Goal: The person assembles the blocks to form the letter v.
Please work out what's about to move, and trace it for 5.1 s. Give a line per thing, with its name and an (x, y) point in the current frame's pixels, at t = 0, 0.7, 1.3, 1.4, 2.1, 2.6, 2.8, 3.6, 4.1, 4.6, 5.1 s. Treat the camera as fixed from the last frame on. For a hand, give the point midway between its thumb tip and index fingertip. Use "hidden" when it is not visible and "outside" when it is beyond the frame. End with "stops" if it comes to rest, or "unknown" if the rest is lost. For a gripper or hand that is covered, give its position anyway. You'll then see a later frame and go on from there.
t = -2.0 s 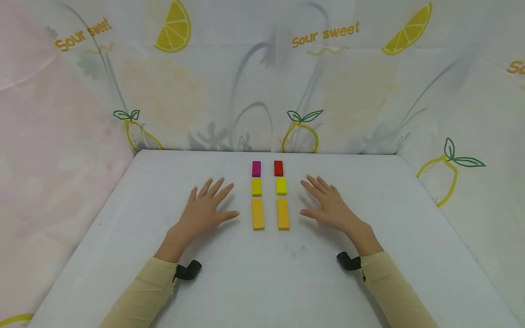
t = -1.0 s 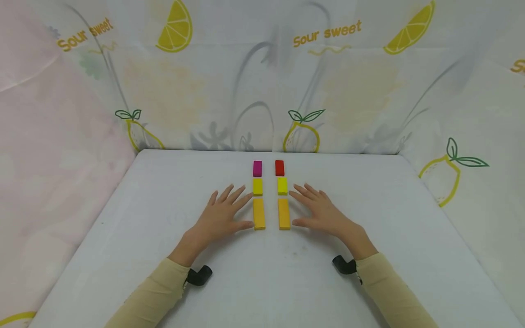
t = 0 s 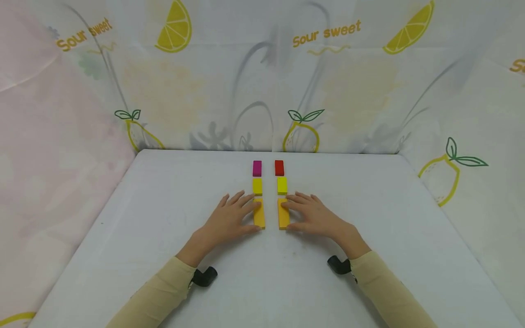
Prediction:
long orange block: (259, 214) (259, 214) (259, 214) (259, 214) (261, 218) (260, 221) (260, 223) (262, 234) stops
left hand: (255, 217) (256, 219) (255, 219) (255, 219) (257, 223) (257, 227) (256, 229) (259, 239) stops

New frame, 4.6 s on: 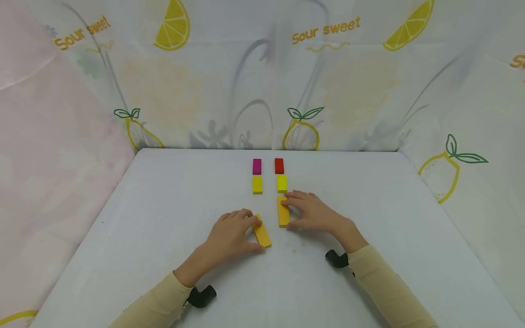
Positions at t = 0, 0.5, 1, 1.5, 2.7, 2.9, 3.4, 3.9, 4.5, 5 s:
long orange block: (283, 211) (283, 212) (282, 212) (283, 210) (284, 217) (285, 219) (284, 225) (283, 228) stops
right hand: (279, 217) (278, 216) (277, 217) (278, 218) (280, 225) (280, 227) (281, 232) (278, 237) stops

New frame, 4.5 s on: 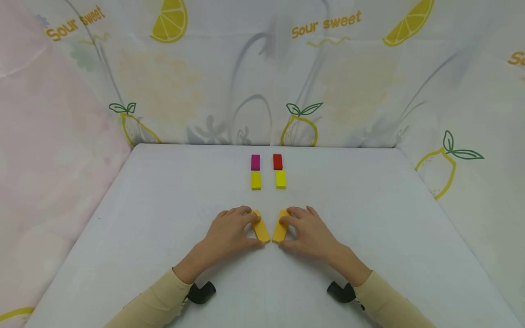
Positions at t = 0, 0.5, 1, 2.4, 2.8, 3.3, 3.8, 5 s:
left hand: (257, 235) (257, 235) (257, 235) (256, 233) (259, 235) (266, 247) (274, 253) (275, 254)
right hand: (276, 235) (276, 235) (274, 235) (274, 231) (277, 224) (280, 215) (282, 207) (279, 194)

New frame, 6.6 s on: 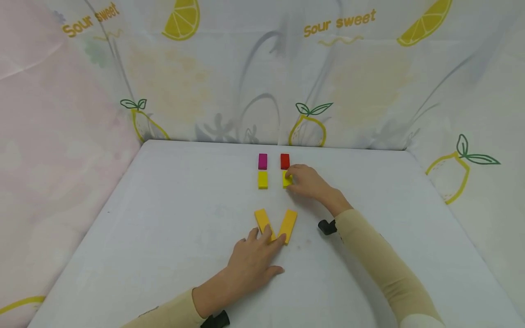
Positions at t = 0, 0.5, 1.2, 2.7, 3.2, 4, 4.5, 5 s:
short yellow block: (287, 179) (287, 180) (288, 180) (294, 184) (294, 187) (294, 194) (295, 199) (296, 201)
right hand: (283, 183) (283, 183) (283, 183) (291, 188) (292, 191) (291, 199) (290, 203) (289, 204)

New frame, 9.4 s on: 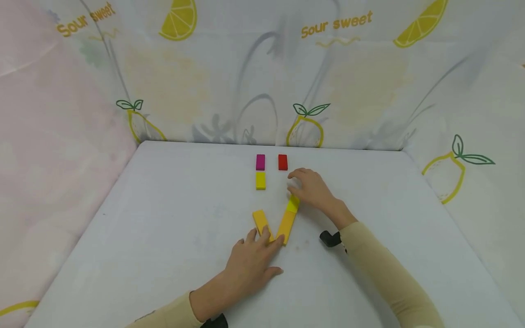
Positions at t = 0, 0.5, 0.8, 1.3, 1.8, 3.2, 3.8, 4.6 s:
short red block: (283, 162) (283, 162) (283, 162) (283, 162) (283, 162) (283, 164) (286, 167) (293, 170)
right hand: (284, 184) (283, 176) (283, 176) (282, 169) (282, 165) (279, 166) (281, 169) (288, 172)

